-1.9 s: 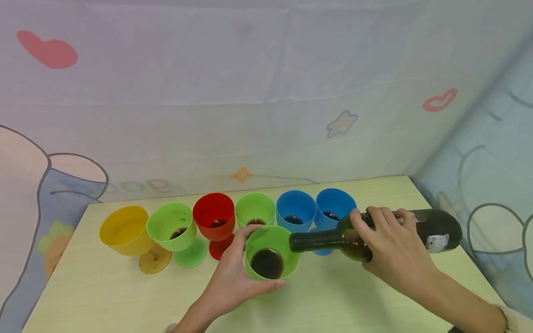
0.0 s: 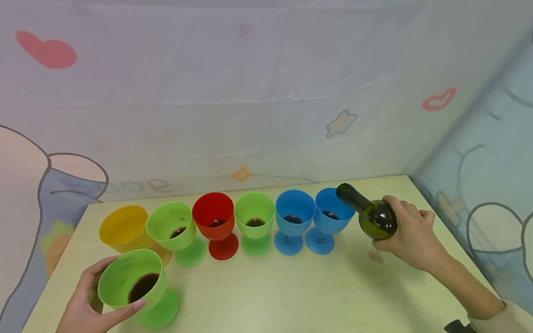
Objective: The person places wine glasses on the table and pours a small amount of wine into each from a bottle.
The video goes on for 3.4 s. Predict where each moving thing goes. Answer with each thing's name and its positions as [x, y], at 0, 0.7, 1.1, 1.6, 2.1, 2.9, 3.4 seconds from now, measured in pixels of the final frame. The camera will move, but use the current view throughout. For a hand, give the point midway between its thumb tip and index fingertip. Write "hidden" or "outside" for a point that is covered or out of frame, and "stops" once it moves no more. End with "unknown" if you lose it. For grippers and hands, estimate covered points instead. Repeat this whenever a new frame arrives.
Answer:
green plastic goblet: [138, 288] [79, 276] [84, 254] [90, 239] [90, 236] [90, 236] hidden
dark green wine bottle: [387, 225] [387, 223] [386, 220] [382, 210] [380, 201] [371, 188] hidden
left hand: [137, 270] [72, 254] [84, 235] [90, 225] stops
right hand: [370, 218] [370, 210] [369, 209] [369, 200] [370, 190] [363, 180] unknown

